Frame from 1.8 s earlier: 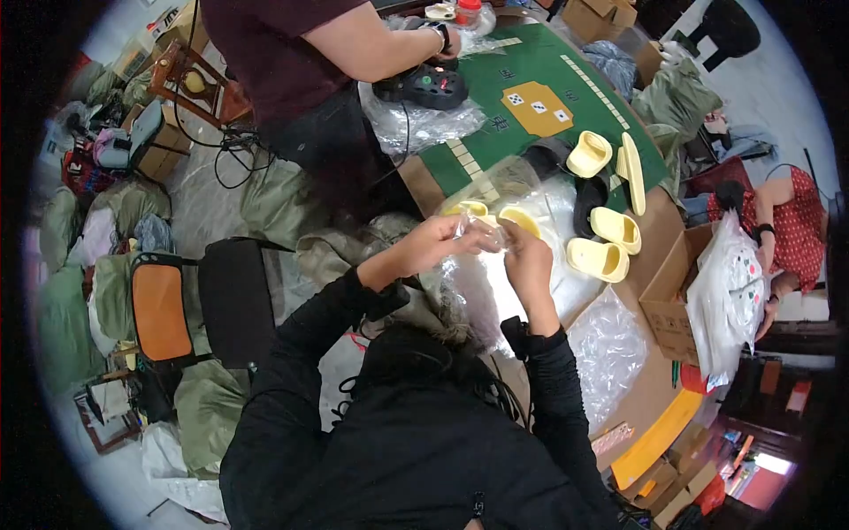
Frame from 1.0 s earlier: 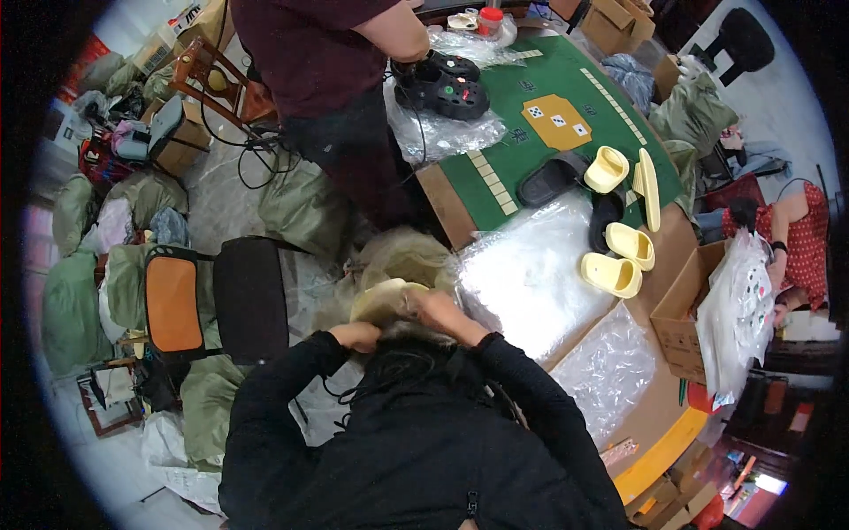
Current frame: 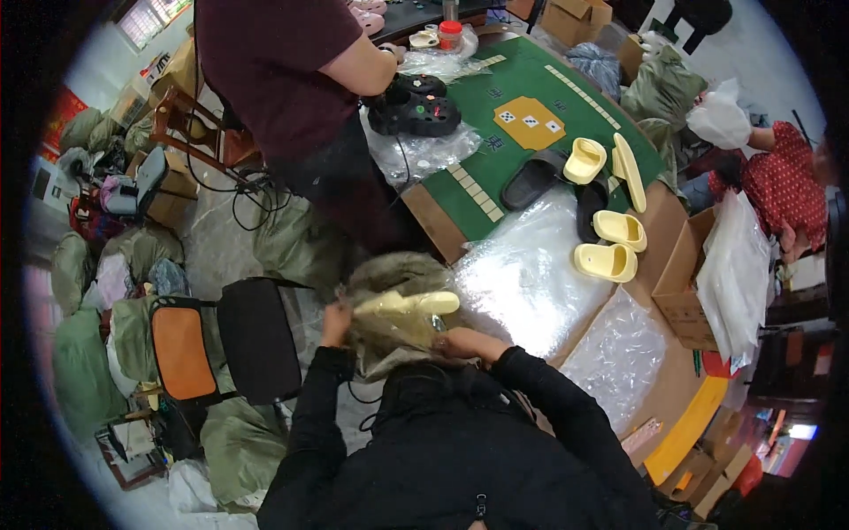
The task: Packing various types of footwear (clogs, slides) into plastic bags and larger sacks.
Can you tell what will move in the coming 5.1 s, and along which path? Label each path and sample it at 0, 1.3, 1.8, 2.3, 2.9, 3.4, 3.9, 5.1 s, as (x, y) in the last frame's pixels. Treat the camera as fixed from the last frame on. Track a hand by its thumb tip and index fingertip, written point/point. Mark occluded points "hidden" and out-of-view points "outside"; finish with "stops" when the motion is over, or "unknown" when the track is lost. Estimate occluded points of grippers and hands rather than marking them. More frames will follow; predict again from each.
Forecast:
pair of yellow slides: (612, 246) (612, 246) (612, 246) (612, 246) (600, 246) (600, 280) (527, 368) (548, 281)
clear plastic bag: hidden hidden hidden hidden hidden (553, 256) (553, 256) (531, 288)
olive woven sack: (395, 307) (356, 282) (389, 274) stops
left hand: (348, 309)/(349, 312) (267, 266)/(265, 251) (377, 271)/(359, 245) (485, 310)/(494, 301) (480, 326)/(490, 317) (482, 301)/(500, 290) (518, 311)/(540, 304) (571, 314)/(585, 308)
right hand: (437, 351)/(432, 344) (423, 357)/(417, 350) (505, 292)/(505, 276) (596, 241)/(607, 236) (602, 235)/(613, 242) (605, 298)/(605, 284) (540, 384)/(530, 369) (539, 312)/(542, 291)

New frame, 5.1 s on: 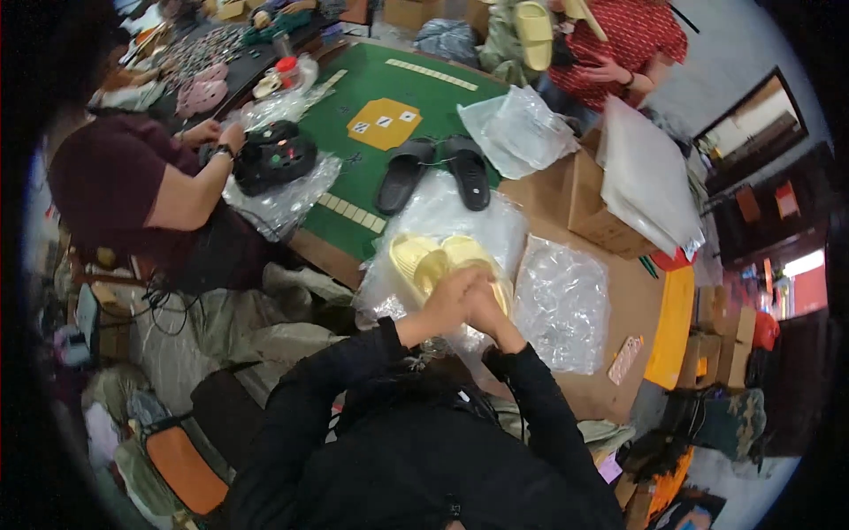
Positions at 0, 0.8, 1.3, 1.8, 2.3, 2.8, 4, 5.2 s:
pair of yellow slides: (444, 269) (375, 251) (346, 369) hidden hidden hidden hidden hidden
clear plastic bag: (435, 281) (377, 256) (350, 366) hidden hidden hidden hidden hidden
olive woven sack: (299, 325) (311, 335) (311, 345) (320, 341) (328, 341) (371, 346) stops
black slide sandal: (405, 175) (405, 175) (405, 175) (405, 175) (405, 175) (399, 170) (557, 225) (479, 264)
black slide sandal: (467, 171) (467, 171) (467, 171) (467, 171) (467, 171) (467, 171) (536, 289) (525, 288)
left hand: (479, 290)/(491, 280) (353, 395)/(343, 388) (347, 414)/(354, 407) (345, 402)/(343, 400) (355, 333)/(352, 327) (380, 195)/(359, 190) (446, 259)/(458, 251) (398, 315)/(403, 304)
right hand: (457, 299)/(451, 278) (417, 276)/(409, 276) (349, 335)/(341, 329) (360, 359)/(348, 346) (385, 362)/(381, 359) (431, 337)/(429, 327) (483, 294)/(498, 277) outside

